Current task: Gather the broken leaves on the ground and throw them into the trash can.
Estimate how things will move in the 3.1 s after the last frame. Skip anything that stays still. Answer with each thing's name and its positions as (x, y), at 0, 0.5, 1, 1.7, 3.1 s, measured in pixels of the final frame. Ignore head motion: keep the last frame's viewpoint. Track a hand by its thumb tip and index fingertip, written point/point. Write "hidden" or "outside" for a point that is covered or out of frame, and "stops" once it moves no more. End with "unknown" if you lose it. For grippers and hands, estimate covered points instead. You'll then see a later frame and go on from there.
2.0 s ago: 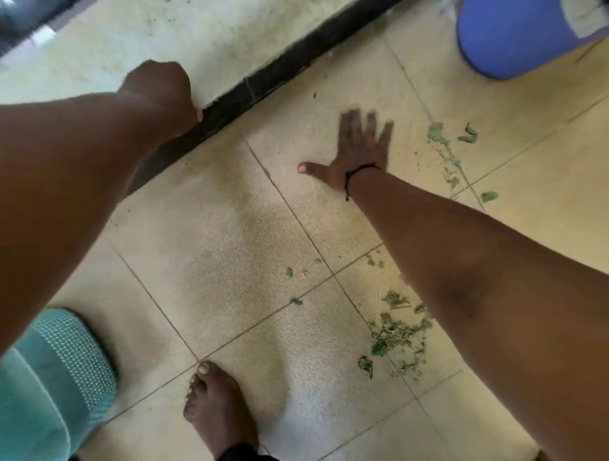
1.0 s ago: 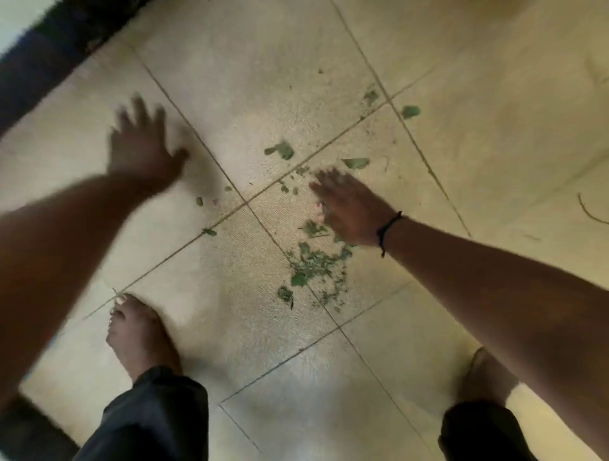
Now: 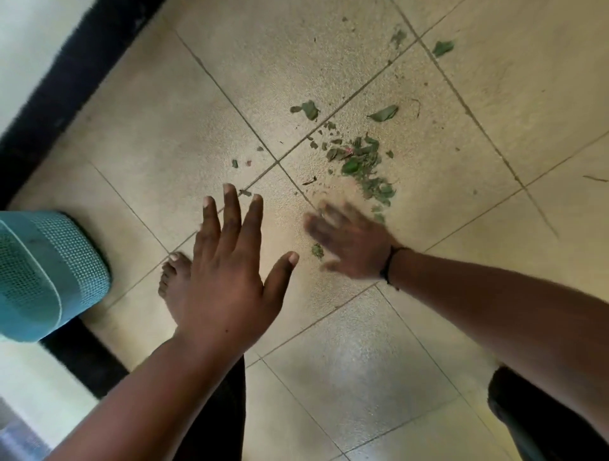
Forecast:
pile of broken green leaves: (362, 169) (366, 168) (369, 165) (369, 165) (352, 133)
left hand: (296, 251)/(255, 191) (230, 240)/(196, 180) (197, 228)/(159, 169) (330, 157)/(285, 116) (318, 142)/(289, 106)
right hand: (319, 263)/(306, 213) (291, 196)/(313, 144) (236, 190)/(244, 144) (356, 247)/(417, 219) (338, 104)/(354, 46)

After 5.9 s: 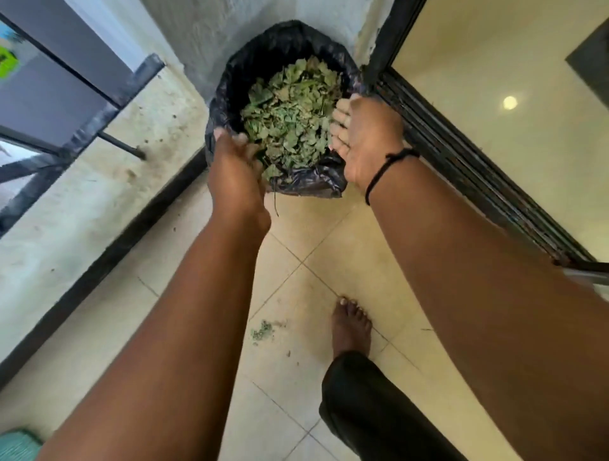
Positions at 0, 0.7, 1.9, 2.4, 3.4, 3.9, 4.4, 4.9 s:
thin curved twig: hidden (471, 427) (449, 283) (438, 309) (372, 260) hidden hidden hidden
short straight twig: (427, 330) (427, 330) (427, 330) (431, 333) (369, 276) hidden hidden hidden
left hand: (226, 125)/(255, 131) outside (365, 413)/(363, 409) (426, 334)/(424, 322) (366, 285)/(367, 294) (236, 248)/(237, 228) (242, 388)/(210, 353) (246, 392)/(197, 342)
right hand: (354, 103)/(343, 109) outside (468, 311)/(468, 304) (455, 328)/(458, 322) (392, 295)/(385, 294) (331, 265)/(335, 251) (278, 389)/(321, 363) (238, 335)/(272, 295)

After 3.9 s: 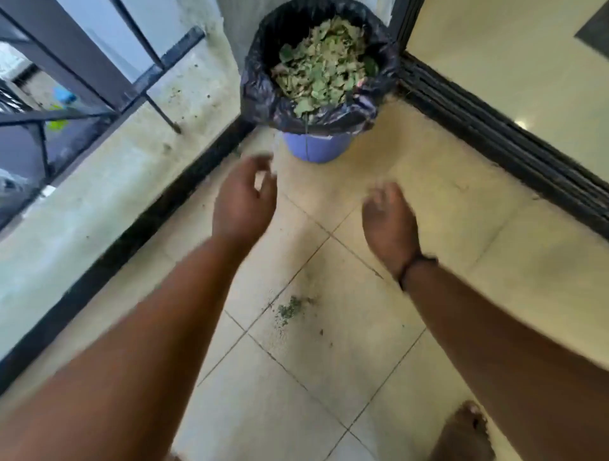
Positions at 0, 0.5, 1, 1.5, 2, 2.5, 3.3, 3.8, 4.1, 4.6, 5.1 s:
small heap of fine leaf crumbs: (289, 309) (289, 309) (287, 299) (285, 302) (288, 288) (298, 283) (290, 259) (289, 258) (289, 258) (289, 258) (291, 249)
left hand: (271, 171)/(270, 157) (272, 366)/(235, 334) (275, 380)/(222, 324) (272, 380)/(221, 324) (274, 378)/(213, 323) (272, 383)/(217, 322) (268, 384)/(219, 323) (235, 431)/(209, 378) (276, 351)/(246, 320) (267, 300)/(250, 261) (257, 294)/(234, 249)
right hand: (366, 199)/(368, 188) (310, 376)/(356, 350) (266, 314)/(299, 273) (267, 376)/(259, 333) (258, 345)/(252, 307) (282, 327)/(332, 311) (275, 257)/(329, 236) (290, 339)/(334, 310) (287, 342)/(291, 303) (284, 305)/(293, 257) (271, 276)/(273, 233)

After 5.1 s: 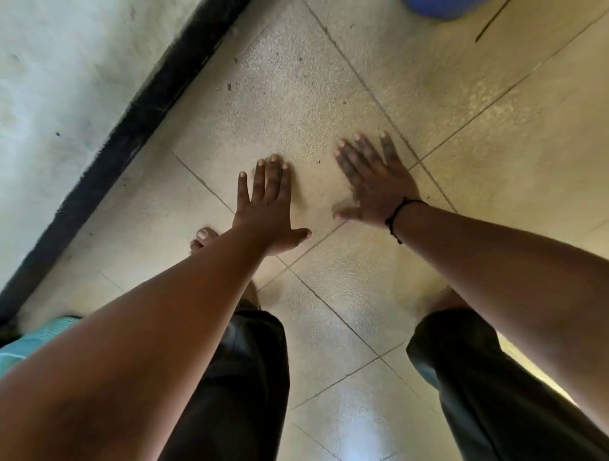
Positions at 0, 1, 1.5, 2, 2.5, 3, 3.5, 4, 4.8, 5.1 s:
small heap of fine leaf crumbs: (363, 171) (376, 147) (376, 160) (377, 171) (370, 172) (365, 173) (362, 176) (369, 180) (375, 180) (375, 180)
left hand: (310, 229)/(281, 161) (339, 220)/(299, 148) (325, 254)/(289, 192) (335, 227)/(301, 162) (339, 224)/(308, 159) (345, 205)/(315, 140) (360, 215)/(332, 150) (339, 163)/(355, 169) outside (259, 263)/(323, 255)
right hand: (330, 206)/(341, 143) (376, 161)/(397, 123) (360, 170)/(351, 140) (395, 183)/(401, 148) (375, 201)/(365, 173) (393, 201)/(378, 186) (383, 199)/(381, 198) (376, 177)/(377, 168) outside (449, 201)/(446, 194)

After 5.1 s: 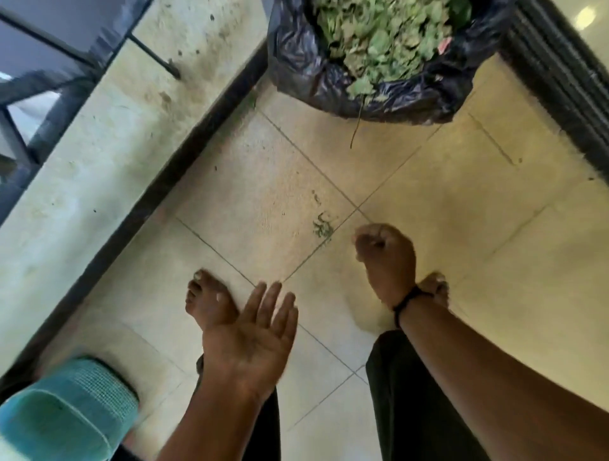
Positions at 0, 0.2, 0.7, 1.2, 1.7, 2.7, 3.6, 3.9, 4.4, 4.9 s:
small heap of fine leaf crumbs: (323, 227) (323, 227) (311, 219) (308, 218) (309, 203) (309, 203) (309, 203) (307, 205) (304, 206) (300, 208)
left hand: (231, 286)/(273, 280) (245, 310)/(283, 304) (222, 261)/(262, 262) (213, 258)/(251, 259) (219, 254)/(256, 257) (214, 256)/(250, 259) (223, 263)/(258, 265) (221, 264)/(255, 267) (209, 264)/(242, 265) (185, 270)/(222, 267)
right hand: (358, 239)/(353, 235) (329, 272)/(335, 254) (290, 241)/(327, 216) (304, 231)/(349, 183) (321, 262)/(359, 207) (290, 239)/(305, 193) (346, 203)/(343, 193) (323, 217)/(335, 199) (321, 215)/(323, 211) (323, 217)/(323, 205)

